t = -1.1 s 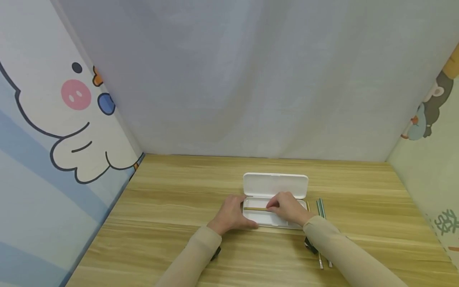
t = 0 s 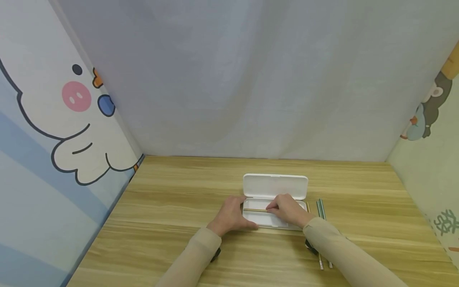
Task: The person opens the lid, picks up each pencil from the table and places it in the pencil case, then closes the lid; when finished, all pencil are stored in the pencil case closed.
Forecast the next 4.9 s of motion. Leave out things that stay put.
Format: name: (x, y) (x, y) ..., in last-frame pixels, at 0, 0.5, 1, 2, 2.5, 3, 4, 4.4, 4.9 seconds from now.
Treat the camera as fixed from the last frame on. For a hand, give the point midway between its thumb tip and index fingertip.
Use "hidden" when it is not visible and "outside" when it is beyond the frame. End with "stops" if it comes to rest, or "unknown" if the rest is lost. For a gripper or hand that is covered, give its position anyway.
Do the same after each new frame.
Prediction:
right hand: (262, 206) (262, 205) (264, 204) (281, 204) (289, 204) (296, 205) (311, 209) stops

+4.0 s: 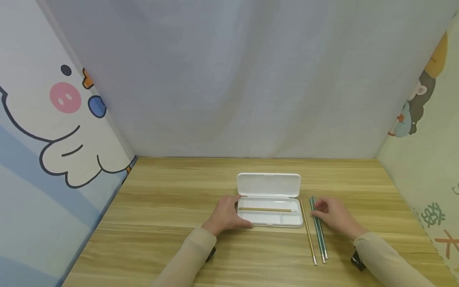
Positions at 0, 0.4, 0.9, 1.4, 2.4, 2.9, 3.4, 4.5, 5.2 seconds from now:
green pencil: (320, 226) (320, 226) (320, 226) (321, 227) (328, 225) (328, 214) (325, 204) (287, 200) (275, 200)
right hand: (305, 206) (306, 208) (307, 208) (309, 209) (318, 212) (314, 199) (310, 189) (274, 196) (263, 197)

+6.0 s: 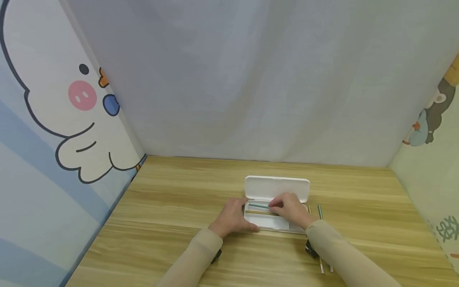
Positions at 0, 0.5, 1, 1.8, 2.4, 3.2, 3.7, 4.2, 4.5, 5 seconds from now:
right hand: (264, 204) (261, 206) (261, 207) (262, 206) (262, 204) (266, 203) (275, 203) (284, 204) (290, 205) (304, 208)

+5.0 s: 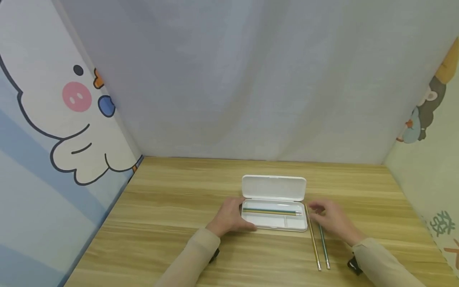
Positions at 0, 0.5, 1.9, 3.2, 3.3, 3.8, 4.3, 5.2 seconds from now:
green pencil: (322, 234) (322, 234) (327, 233) (316, 210) (313, 209) (294, 205) (285, 207) (274, 207)
right hand: (301, 206) (310, 213) (315, 220) (302, 201) (299, 201) (283, 202) (274, 203) (265, 204)

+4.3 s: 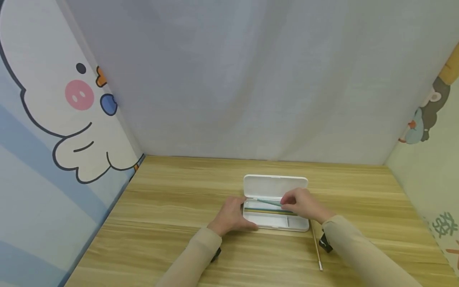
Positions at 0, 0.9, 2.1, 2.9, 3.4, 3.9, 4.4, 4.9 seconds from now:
green pencil: (286, 206) (276, 207) stops
right hand: (276, 203) (266, 203) (262, 205) (264, 204) (266, 203) (266, 202) (275, 201) (290, 203)

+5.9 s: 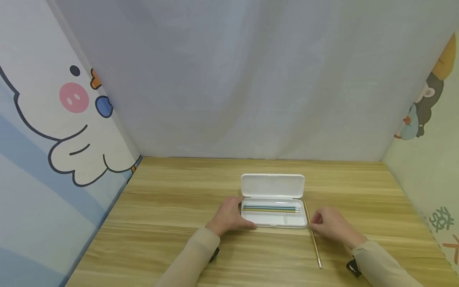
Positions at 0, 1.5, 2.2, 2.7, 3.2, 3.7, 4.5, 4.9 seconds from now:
yellow pencil: (312, 234) (327, 221) (311, 200) (288, 197) (278, 198) (273, 201) stops
right hand: (303, 220) (316, 213) (302, 196) (282, 195) (271, 196) (266, 198) stops

